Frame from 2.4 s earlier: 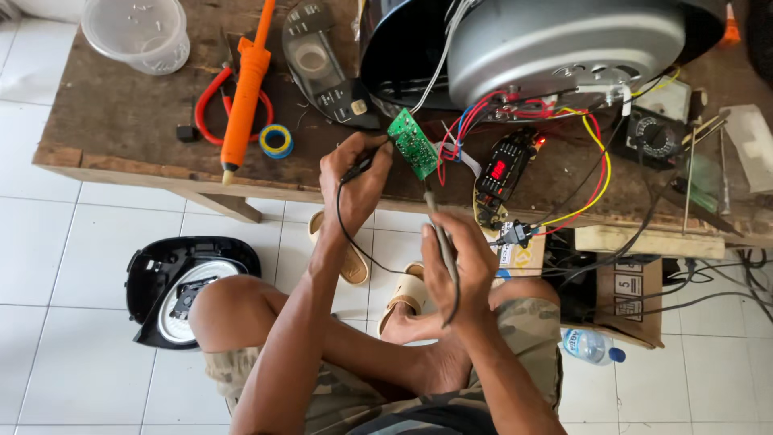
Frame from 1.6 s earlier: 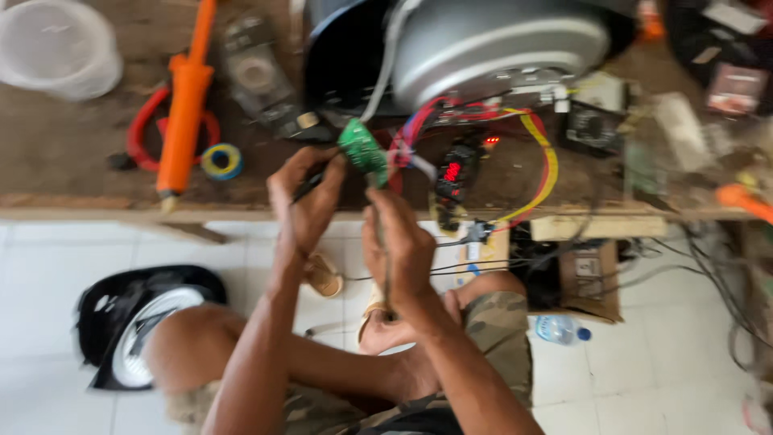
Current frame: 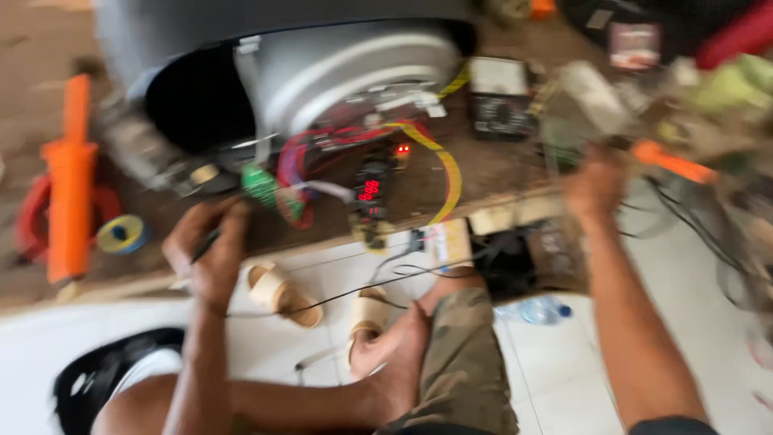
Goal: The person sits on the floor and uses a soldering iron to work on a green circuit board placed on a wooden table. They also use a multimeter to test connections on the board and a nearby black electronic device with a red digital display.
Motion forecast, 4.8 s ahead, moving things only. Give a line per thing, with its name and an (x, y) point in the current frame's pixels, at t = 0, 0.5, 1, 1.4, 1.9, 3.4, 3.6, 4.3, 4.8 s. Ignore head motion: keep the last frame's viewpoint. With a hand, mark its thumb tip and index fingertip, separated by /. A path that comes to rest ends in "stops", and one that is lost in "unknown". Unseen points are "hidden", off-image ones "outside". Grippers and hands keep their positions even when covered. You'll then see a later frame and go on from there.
black multimeter probe: (207, 242) (219, 232) (211, 254) (209, 261) (206, 264) (205, 263) (205, 264) (203, 265) (215, 258)
clear-handled tester screwdriver: hidden hidden (595, 118) (234, 155) (226, 148) (232, 164) (235, 162) (226, 166) (320, 421)
left hand: (237, 205)/(237, 202) (239, 208)/(242, 201) (219, 232)/(216, 233) (215, 238)/(212, 237) (210, 239)/(209, 245) (210, 239)/(209, 244) (210, 239)/(209, 245) (207, 240)/(206, 244) (224, 236)/(222, 237)
right hand: (574, 167)/(586, 158) (619, 129)/(619, 137) (651, 178)/(641, 155) (244, 122)/(267, 115) (223, 118)/(240, 114) (243, 137)/(254, 133) (243, 136)/(254, 131) (234, 138)/(244, 134) (324, 373)/(312, 365)

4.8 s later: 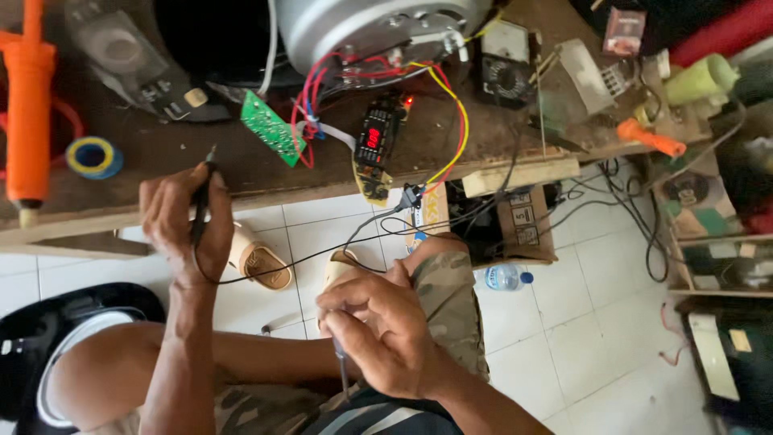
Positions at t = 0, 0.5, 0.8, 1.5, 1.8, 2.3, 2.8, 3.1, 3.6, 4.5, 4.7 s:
black multimeter probe: (202, 198) (199, 195) (194, 194) (188, 194) (192, 200) (183, 192) (186, 196) (189, 200) (183, 197) (205, 199) (203, 202)
clear-handled tester screwdriver: (341, 356) (515, 259) (514, 260) (507, 282) (503, 293) hidden hidden hidden hidden (495, 273) (476, 269)
black power plug: hidden (514, 194) (515, 196) (513, 238) (522, 242) (535, 201) (520, 195) (524, 210) (524, 197) hidden hidden
left hand: (212, 175)/(211, 175) (208, 175)/(206, 173) (203, 172)/(197, 169) (190, 173)/(186, 177) (202, 174)/(197, 175) (193, 171)/(188, 170) (196, 170)/(189, 170) (199, 172)/(194, 173) (196, 171)/(190, 172) (213, 180)/(212, 179) (212, 180)/(210, 179)
right hand: (344, 310)/(330, 303) (527, 189)/(519, 199) (523, 188)/(515, 201) (517, 235)/(519, 244) (537, 241)/(522, 248) (532, 206)/(539, 210) (520, 200)/(526, 206) (525, 198)/(528, 206) (517, 190)/(525, 197) (492, 264)/(491, 246) (469, 274)/(459, 250)

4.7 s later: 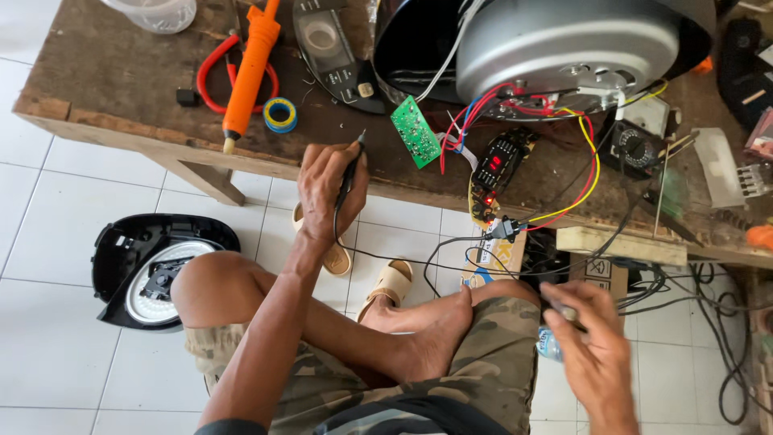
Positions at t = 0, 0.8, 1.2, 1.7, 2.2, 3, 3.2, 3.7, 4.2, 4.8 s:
clear-handled tester screwdriver: (563, 314) (447, 81) (443, 76) (441, 77) (438, 76) (444, 97) (442, 96) (443, 95) (549, 186) (587, 333)
right hand: (553, 316)/(550, 290) (461, 55)/(492, 50) (450, 52)/(482, 52) (460, 47)/(483, 48) (461, 41)/(479, 40) (465, 76)/(482, 71) (462, 76)/(479, 74) (465, 71)/(481, 72) (585, 169)/(612, 159) (622, 270)/(611, 275)

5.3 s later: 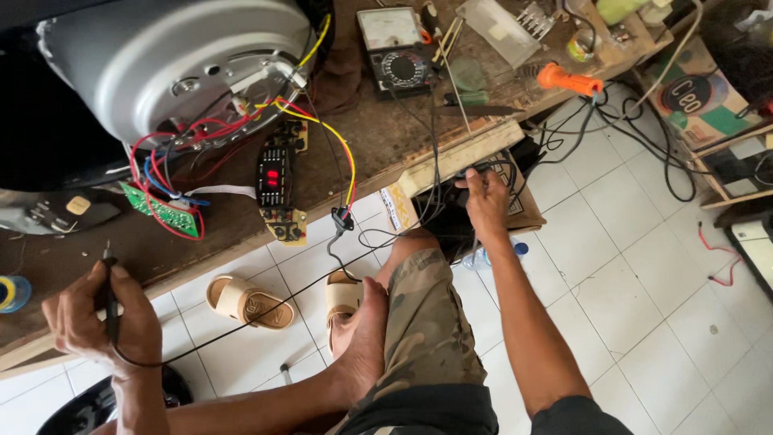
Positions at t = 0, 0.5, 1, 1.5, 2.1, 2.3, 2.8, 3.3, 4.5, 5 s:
clear-handled tester screwdriver: (475, 244) (473, 242) (486, 279) (477, 265) (466, 249) (469, 243) (476, 229) hidden (456, 272) (338, 200)
black power plug: (466, 176) (470, 178) (482, 219) (500, 178) (467, 181) (459, 182) (462, 179) (464, 176) hidden hidden
right hand: (471, 170)/(476, 188) (473, 172)/(479, 190) (480, 218)/(493, 216) (494, 192)/(500, 180) (463, 176)/(462, 186) (460, 172)/(458, 181) (463, 172)/(465, 177) (463, 182)/(464, 187) (448, 272)/(457, 244) (338, 176)/(341, 172)

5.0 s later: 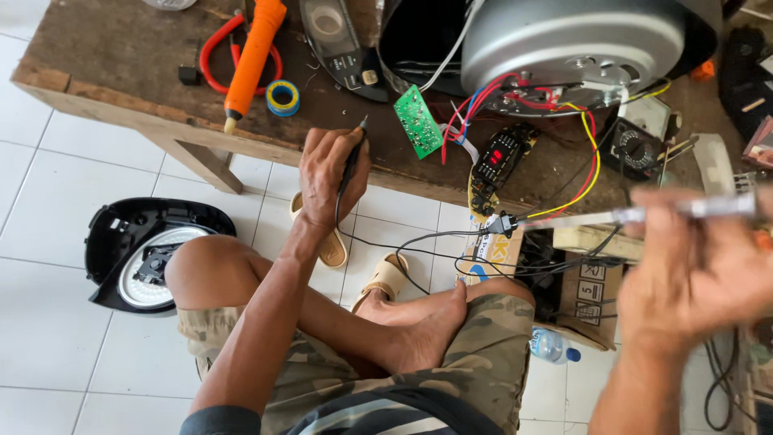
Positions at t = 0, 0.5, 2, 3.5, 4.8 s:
clear-handled tester screwdriver: (640, 214) (464, 74) (451, 81) (444, 81) (442, 79)
right hand: (661, 198)/(676, 197) (483, 45)/(520, 25) (470, 52)/(492, 43) (462, 60)/(489, 46) (462, 55)/(487, 41)

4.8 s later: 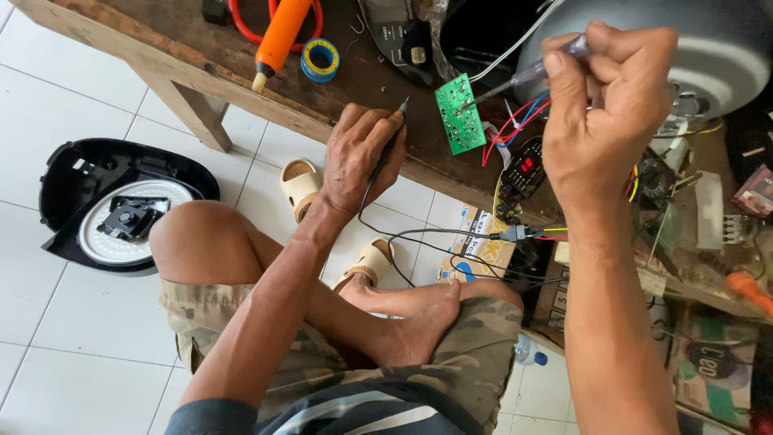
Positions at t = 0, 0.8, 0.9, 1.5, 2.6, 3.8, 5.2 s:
clear-handled tester screwdriver: (529, 74) (510, 76) stops
right hand: (560, 52)/(596, 42) (531, 55)/(558, 53) (531, 55)/(557, 52) (535, 54)/(563, 51) (549, 39)/(559, 45) (546, 40)/(557, 46) (541, 39)/(552, 45)

